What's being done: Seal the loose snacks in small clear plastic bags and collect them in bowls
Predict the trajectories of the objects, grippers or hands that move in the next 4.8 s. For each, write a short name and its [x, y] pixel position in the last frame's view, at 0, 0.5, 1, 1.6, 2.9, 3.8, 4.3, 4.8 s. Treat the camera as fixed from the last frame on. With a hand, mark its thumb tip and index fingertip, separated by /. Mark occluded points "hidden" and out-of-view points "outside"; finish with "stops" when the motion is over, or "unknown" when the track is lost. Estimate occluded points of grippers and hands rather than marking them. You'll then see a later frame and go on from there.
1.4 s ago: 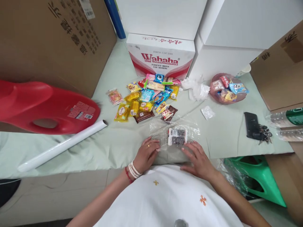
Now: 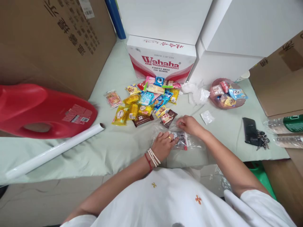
dark snack packet with white label: [180, 140] [178, 139] [177, 142] [182, 141] [191, 131] [223, 88] [222, 93] [222, 93]
clear plastic bag: [180, 137] [177, 139] [177, 142] [184, 141] [190, 130] [221, 88] [221, 93] [221, 93]
clear plastic bag: [207, 117] [207, 117] [207, 117] [207, 117] [207, 117] [207, 117] [201, 118] [170, 137]
left hand: [173, 143]/[178, 139] [172, 145]/[177, 143] [164, 131]/[161, 127] [180, 140]/[181, 143] [167, 134]/[167, 136] [139, 149]/[139, 150] [151, 144]/[150, 145] [168, 136]/[166, 139]
right hand: [178, 127]/[175, 125] [184, 149]/[173, 144] [184, 149]/[172, 146] [186, 154]/[176, 150] [204, 133]/[200, 127] [226, 87]/[223, 84] [202, 122]/[202, 123] [173, 135]/[175, 137]

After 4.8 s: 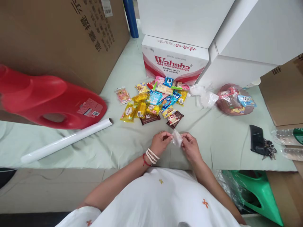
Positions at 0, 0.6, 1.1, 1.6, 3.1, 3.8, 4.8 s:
clear plastic bag: [177, 138] [175, 133] [172, 135] [181, 132] [211, 148] [190, 137] [178, 143]
left hand: [174, 136]/[172, 139] [169, 134]/[165, 137] [169, 136]/[165, 138] [160, 134]/[157, 136] [205, 144]/[203, 134] [164, 139]/[164, 140] [163, 142]/[165, 138]
right hand: [180, 136]/[181, 138] [184, 142]/[183, 138] [177, 136]/[177, 137] [193, 134]/[193, 136] [199, 133]/[198, 137] [205, 128]/[205, 131] [198, 126]/[199, 128]

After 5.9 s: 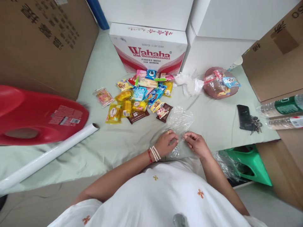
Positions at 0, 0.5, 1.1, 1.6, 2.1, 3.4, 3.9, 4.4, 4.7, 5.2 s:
clear plastic bag: [179, 127] [178, 129] [179, 131] [179, 132] [174, 136] [177, 134] [171, 138] [166, 136] [169, 138] [165, 139]
left hand: [178, 141]/[178, 141] [176, 137]/[176, 140] [178, 137]/[179, 139] [176, 135]/[177, 137] [156, 129]/[153, 130] [168, 132]/[172, 118] [155, 138]/[153, 124] [161, 139]/[161, 123] [152, 127]/[151, 133] [146, 133]/[146, 131]
right hand: [184, 135]/[183, 137] [181, 135]/[181, 139] [181, 136]/[181, 140] [183, 135]/[183, 140] [194, 133]/[194, 136] [193, 145]/[188, 143] [189, 143]/[188, 134] [174, 136]/[170, 136] [186, 128]/[184, 129] [187, 122]/[187, 118]

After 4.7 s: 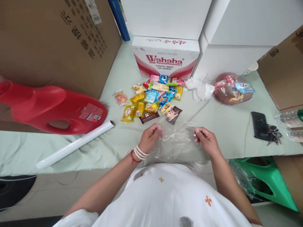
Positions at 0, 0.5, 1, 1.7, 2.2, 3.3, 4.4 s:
clear plastic bag: [178, 140] [173, 141] [181, 142] [179, 144] [173, 149] [172, 141] [169, 139]
brown chocolate snack packet: [174, 115] [174, 115] [174, 115] [180, 115] [146, 113] [174, 135] [170, 138]
brown chocolate snack packet: [149, 117] [149, 117] [149, 117] [149, 117] [144, 116] [175, 136] [170, 139]
left hand: [162, 128]/[161, 133] [156, 133]/[156, 131] [161, 159]/[166, 138] [161, 163]/[168, 141] [161, 162]/[169, 141] [157, 148]/[162, 132] [153, 162]/[159, 157]
right hand: [196, 131]/[193, 132] [196, 125]/[196, 122] [210, 160]/[207, 161] [183, 119]/[182, 112] [149, 120]/[145, 111] [177, 141]/[175, 133] [173, 143]/[171, 134]

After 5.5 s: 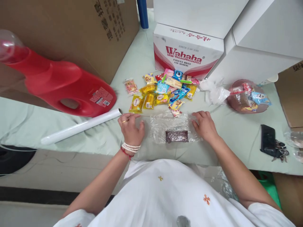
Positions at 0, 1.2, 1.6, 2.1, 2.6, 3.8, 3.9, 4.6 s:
clear plastic bag: [171, 131] [173, 136] [181, 134] [183, 135] [176, 133] [255, 90] [254, 90] [251, 91]
brown chocolate snack packet: [177, 136] [173, 137] [179, 134] [178, 135] [174, 134] [254, 92] [253, 92] [251, 92]
brown chocolate snack packet: [177, 137] [173, 138] [179, 135] [178, 137] [174, 135] [253, 92] [253, 92] [251, 92]
left hand: [144, 122]/[143, 117] [162, 136]/[158, 132] [176, 134]/[177, 135] [175, 136]/[170, 131] [175, 131]/[169, 129] [148, 141]/[143, 141] stops
right hand: [191, 121]/[190, 115] [182, 146]/[174, 142] [181, 149]/[175, 143] [191, 136]/[192, 137] [171, 146]/[173, 130] [255, 88]/[253, 87] [245, 96]/[241, 93] [220, 96]/[218, 98]

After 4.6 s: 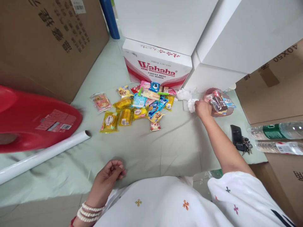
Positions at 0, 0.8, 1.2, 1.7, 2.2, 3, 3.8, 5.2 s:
clear plastic bag: [192, 105] [189, 111] [174, 143] [175, 142] [162, 141] [154, 139] [160, 141] [163, 137]
left hand: [126, 164]/[122, 166] [133, 159]/[130, 161] [173, 145]/[173, 143] [174, 142]/[172, 144] [144, 142]/[142, 143] [139, 144]/[136, 144] [140, 138]/[135, 140] [160, 158]/[162, 153]
right hand: [196, 104]/[195, 106] [196, 113]/[197, 116] [182, 140]/[182, 141] [176, 139]/[175, 142] [184, 138]/[185, 140] [161, 141]/[162, 138] [174, 141]/[176, 143] [156, 153]/[158, 152]

